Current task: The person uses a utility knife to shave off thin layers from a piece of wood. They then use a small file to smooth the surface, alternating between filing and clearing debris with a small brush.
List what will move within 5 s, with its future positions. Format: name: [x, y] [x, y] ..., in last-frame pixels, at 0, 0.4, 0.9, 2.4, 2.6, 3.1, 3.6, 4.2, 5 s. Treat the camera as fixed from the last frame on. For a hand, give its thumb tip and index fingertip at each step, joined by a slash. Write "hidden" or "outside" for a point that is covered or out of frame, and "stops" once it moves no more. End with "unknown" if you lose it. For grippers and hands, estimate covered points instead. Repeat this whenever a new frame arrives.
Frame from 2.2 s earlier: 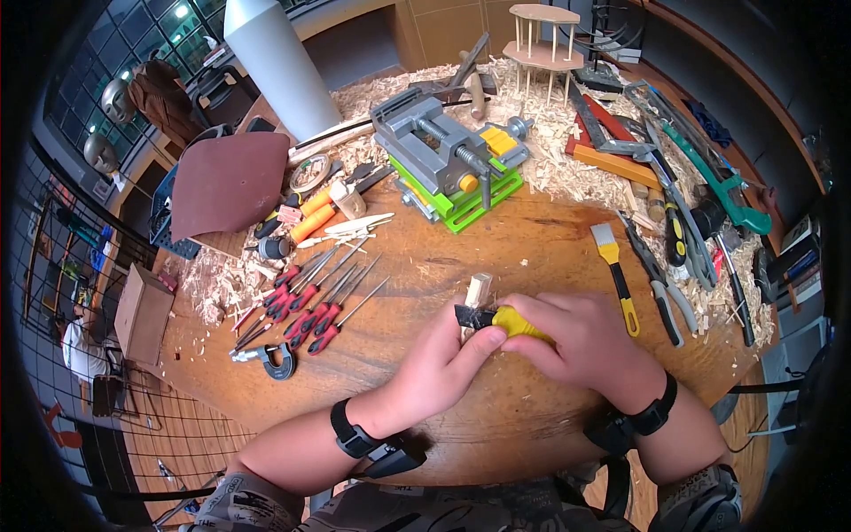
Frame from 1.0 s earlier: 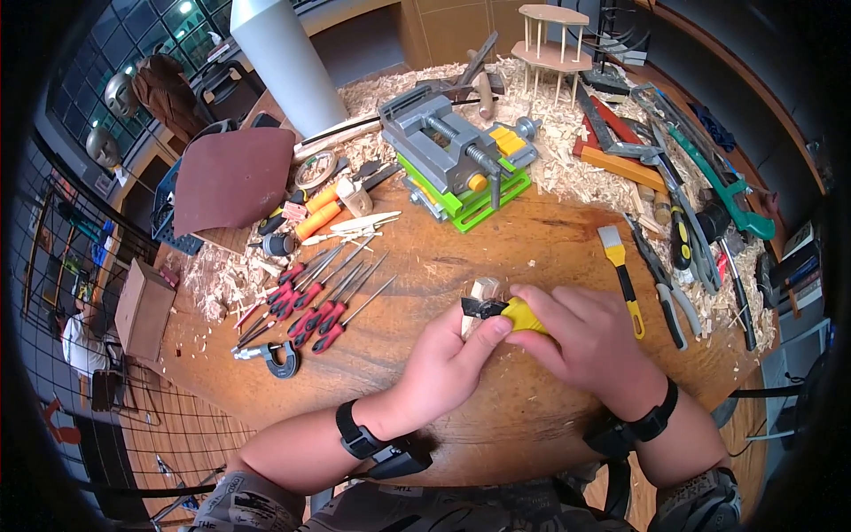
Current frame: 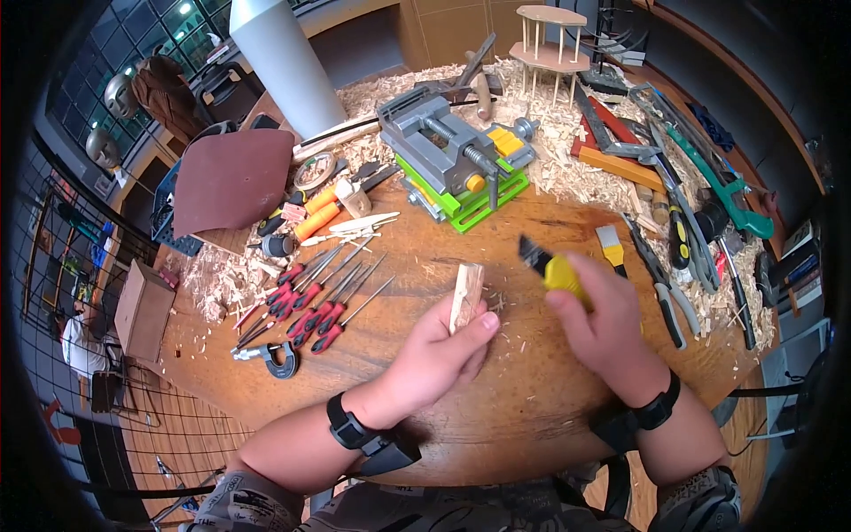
yellow utility knife: [560, 275] [564, 273] [559, 276] [540, 297] [525, 313] [513, 326] stops
left hand: [493, 317]/[487, 327] [475, 307]/[475, 290] [482, 312]/[470, 279] [451, 294]/[491, 280] [465, 306]/[502, 284] [499, 336]/[502, 301] [493, 327]/[497, 311] stops
right hand: [542, 303]/[554, 264] [543, 296]/[568, 252] [540, 297]/[561, 257] [534, 319]/[543, 275] [524, 334]/[527, 291] [517, 349]/[519, 308] stops

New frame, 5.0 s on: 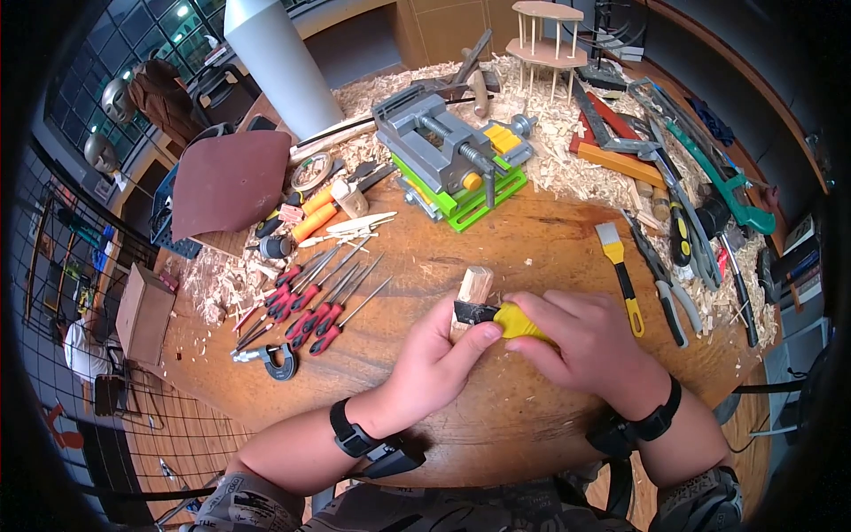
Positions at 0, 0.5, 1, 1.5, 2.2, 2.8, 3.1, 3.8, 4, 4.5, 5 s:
left hand: [493, 331]/[496, 308] [496, 333]/[500, 307] [496, 333]/[499, 310] [495, 337]/[498, 312] [494, 333]/[497, 313] [494, 338]/[493, 314] [493, 334]/[494, 315] [491, 327]/[495, 309] [494, 326]/[497, 307] [488, 315]/[489, 311] [492, 327]/[494, 287]

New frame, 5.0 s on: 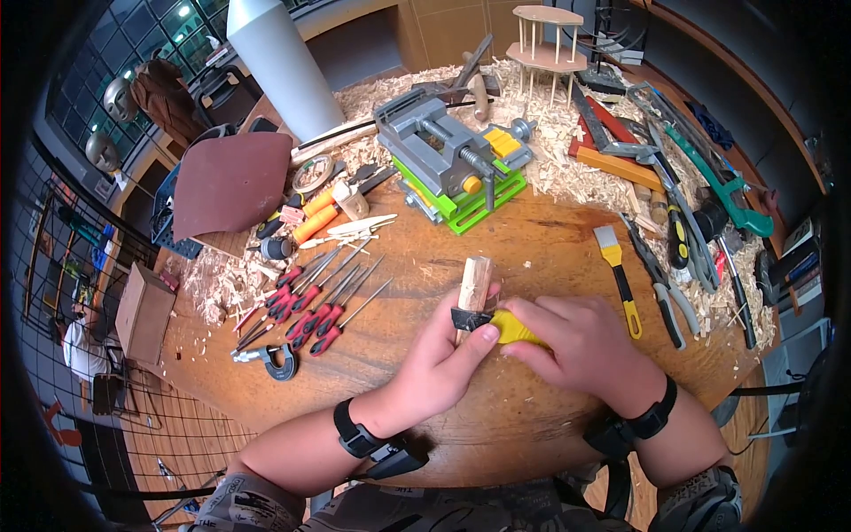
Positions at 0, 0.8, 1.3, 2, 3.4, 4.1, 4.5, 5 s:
yellow utility knife: [508, 327] [534, 286] [516, 321] [513, 319] [513, 320] [511, 319] [508, 311] [508, 313]
left hand: [491, 328]/[493, 289] [481, 316]/[487, 297] [487, 331]/[497, 293] [491, 326]/[493, 311] [493, 325]/[495, 315] [493, 321]/[494, 315] [490, 310]/[495, 309] [486, 310]/[492, 308]
right hand: [509, 350]/[514, 306] [525, 315]/[539, 273] [515, 344]/[520, 302] [512, 341]/[519, 301] [513, 345]/[519, 303] [509, 342]/[518, 300] [505, 335]/[517, 291] [506, 335]/[517, 290]

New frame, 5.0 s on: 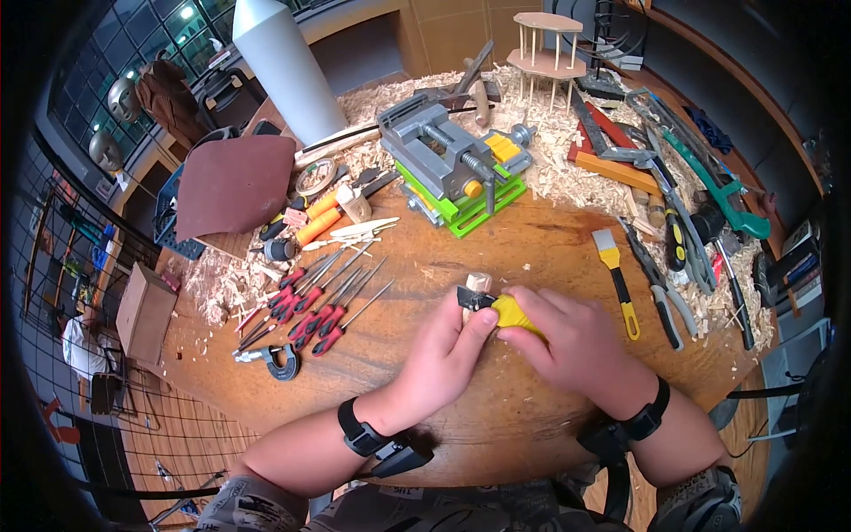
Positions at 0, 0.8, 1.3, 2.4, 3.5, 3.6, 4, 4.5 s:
yellow utility knife: [508, 313] [508, 308] [513, 305] [527, 309] [524, 295] [554, 272] [528, 310] [519, 321]
left hand: [487, 310]/[493, 308] [486, 303]/[497, 304] [491, 304]/[498, 298] [472, 305]/[495, 284] [489, 302]/[498, 300] [486, 305]/[495, 305] [478, 309]/[484, 294] [502, 333]/[488, 295]
right hand: [506, 334]/[517, 290] [504, 328]/[516, 285] [507, 328]/[521, 285] [524, 328]/[532, 287] [517, 317]/[536, 283] [535, 298]/[554, 268] [523, 331]/[534, 290] [515, 344]/[521, 306]

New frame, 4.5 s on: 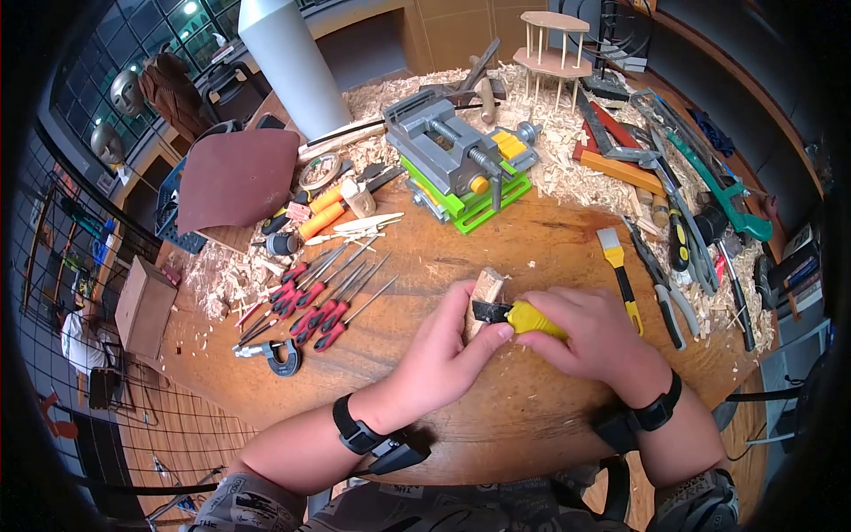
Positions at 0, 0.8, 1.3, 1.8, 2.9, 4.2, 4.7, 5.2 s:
small light wood block: [483, 301] [473, 296] [481, 302] [479, 309] [473, 299] [474, 291] [468, 294] [457, 288]
yellow utility knife: [525, 318] [541, 292] [523, 321] [528, 297] [520, 315] [518, 319] [519, 308] [517, 301]
left hand: [508, 330]/[494, 292] [490, 310]/[485, 302] [510, 333]/[491, 295] [507, 325]/[483, 300] [499, 321]/[485, 295] [498, 315]/[489, 288] [502, 303]/[490, 295] [499, 292]/[489, 296]
right hand: [521, 341]/[527, 302] [533, 312]/[546, 274] [521, 345]/[525, 307] [519, 329]/[530, 288] [515, 339]/[524, 300] [515, 341]/[524, 303] [513, 334]/[528, 293] [508, 327]/[527, 286]

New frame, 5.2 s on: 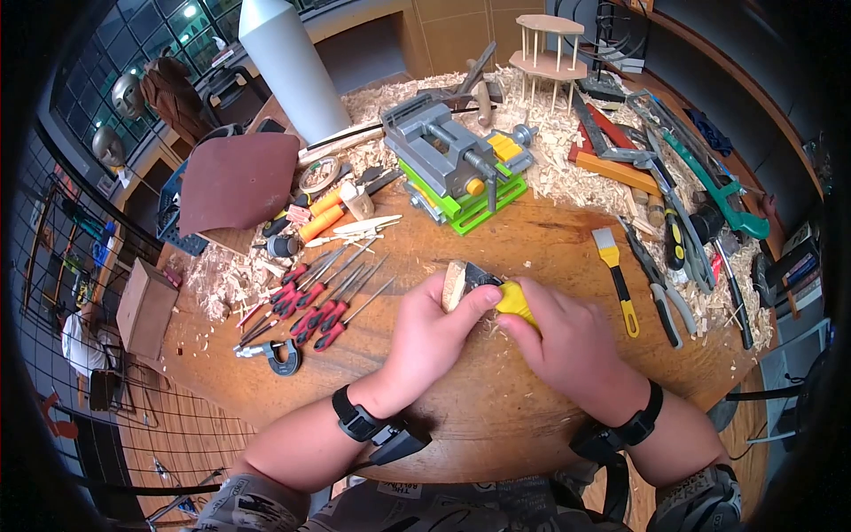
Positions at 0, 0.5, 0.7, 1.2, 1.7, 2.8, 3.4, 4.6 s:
small light wood block: [453, 287] [470, 293] [467, 296] [464, 291] [473, 300] [487, 310] [488, 300] [494, 331]
yellow utility knife: [512, 299] [517, 305] [516, 305] [517, 298] [516, 316] [554, 301] [568, 277] [564, 308]
left hand: [494, 291]/[485, 295] [495, 306]/[485, 294] [493, 309]/[488, 298] [495, 298]/[496, 296] [501, 322]/[503, 305] [498, 326]/[502, 289] [492, 316]/[503, 285] [508, 346]/[505, 317]
right hand: [503, 325]/[522, 285] [511, 330]/[524, 286] [511, 330]/[525, 286] [508, 325]/[524, 285] [511, 340]/[518, 297] [514, 334]/[530, 282] [540, 293]/[555, 277] [527, 331]/[533, 308]

